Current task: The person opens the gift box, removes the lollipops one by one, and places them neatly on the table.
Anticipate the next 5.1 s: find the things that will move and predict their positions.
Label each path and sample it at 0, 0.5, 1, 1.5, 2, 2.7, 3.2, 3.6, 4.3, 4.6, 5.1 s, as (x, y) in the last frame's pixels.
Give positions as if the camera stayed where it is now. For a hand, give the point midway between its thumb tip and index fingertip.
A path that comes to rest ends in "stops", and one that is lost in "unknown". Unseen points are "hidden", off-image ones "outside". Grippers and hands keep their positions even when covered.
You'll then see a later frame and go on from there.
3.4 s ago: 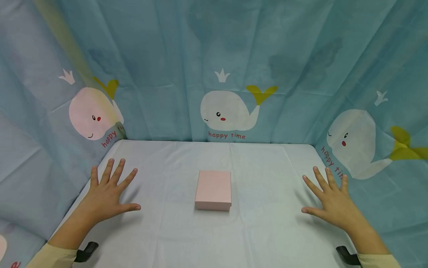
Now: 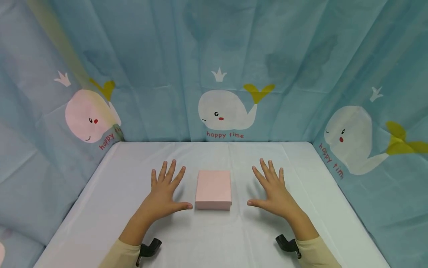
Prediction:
left hand: (183, 188) (190, 190) (192, 192) (196, 196) stops
right hand: (246, 187) (235, 188) (229, 192) (224, 196) (223, 196) (224, 195) (224, 194) (224, 193) (225, 192) (226, 192) (230, 191)

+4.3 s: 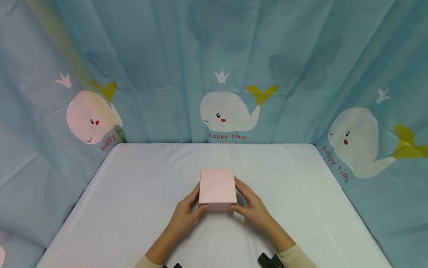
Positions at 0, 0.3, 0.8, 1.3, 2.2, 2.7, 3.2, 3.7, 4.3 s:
right hand: (228, 195) (229, 195) (232, 194) (233, 196) (238, 191) (238, 192) stops

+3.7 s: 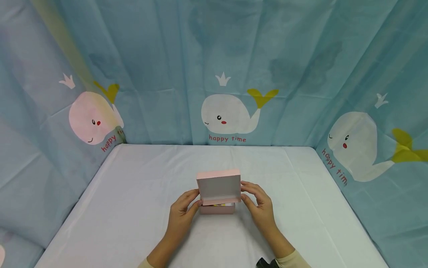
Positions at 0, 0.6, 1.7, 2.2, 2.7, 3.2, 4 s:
pink square box lid: (219, 187) (218, 183) (217, 184) (214, 181) (202, 176) (182, 176) (156, 187)
left hand: (197, 198) (197, 197) (196, 197) (193, 193) (181, 189) (162, 191) (133, 202)
right hand: (237, 194) (235, 195) (233, 198) (229, 195) (216, 189) (196, 189) (165, 198)

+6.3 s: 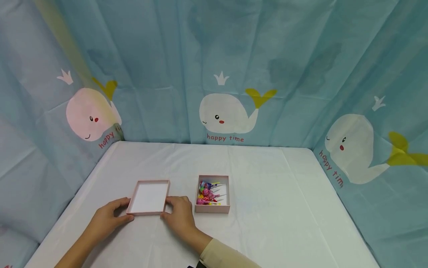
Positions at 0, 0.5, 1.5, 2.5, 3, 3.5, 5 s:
left hand: (126, 211) (126, 210) (130, 200) (165, 192) (183, 192) (192, 192) (198, 194)
right hand: (156, 209) (157, 208) (154, 208) (188, 197) (206, 187) (217, 182) (202, 187)

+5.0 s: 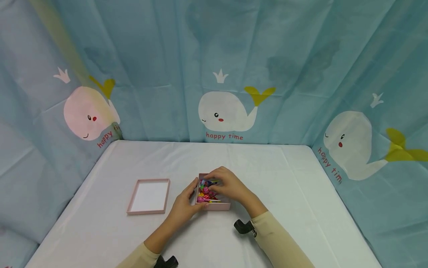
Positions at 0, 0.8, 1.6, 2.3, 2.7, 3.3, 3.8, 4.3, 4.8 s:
pink-wrapped lollipop: (207, 191) (206, 190) (207, 188) (212, 173) (221, 165) (234, 162) (235, 164) (235, 169) (234, 169)
right hand: (202, 185) (200, 190) (200, 190) (207, 176) (217, 167) (229, 162) (231, 164) (231, 168) (230, 168)

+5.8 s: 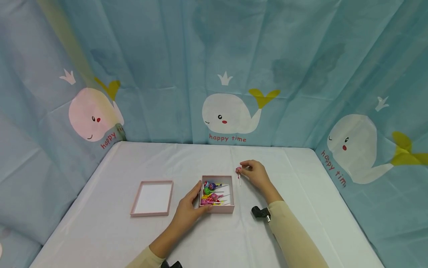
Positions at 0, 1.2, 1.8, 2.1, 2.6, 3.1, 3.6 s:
right hand: (236, 168) (230, 165) (220, 169) (213, 177) (206, 188) (202, 195) (199, 201)

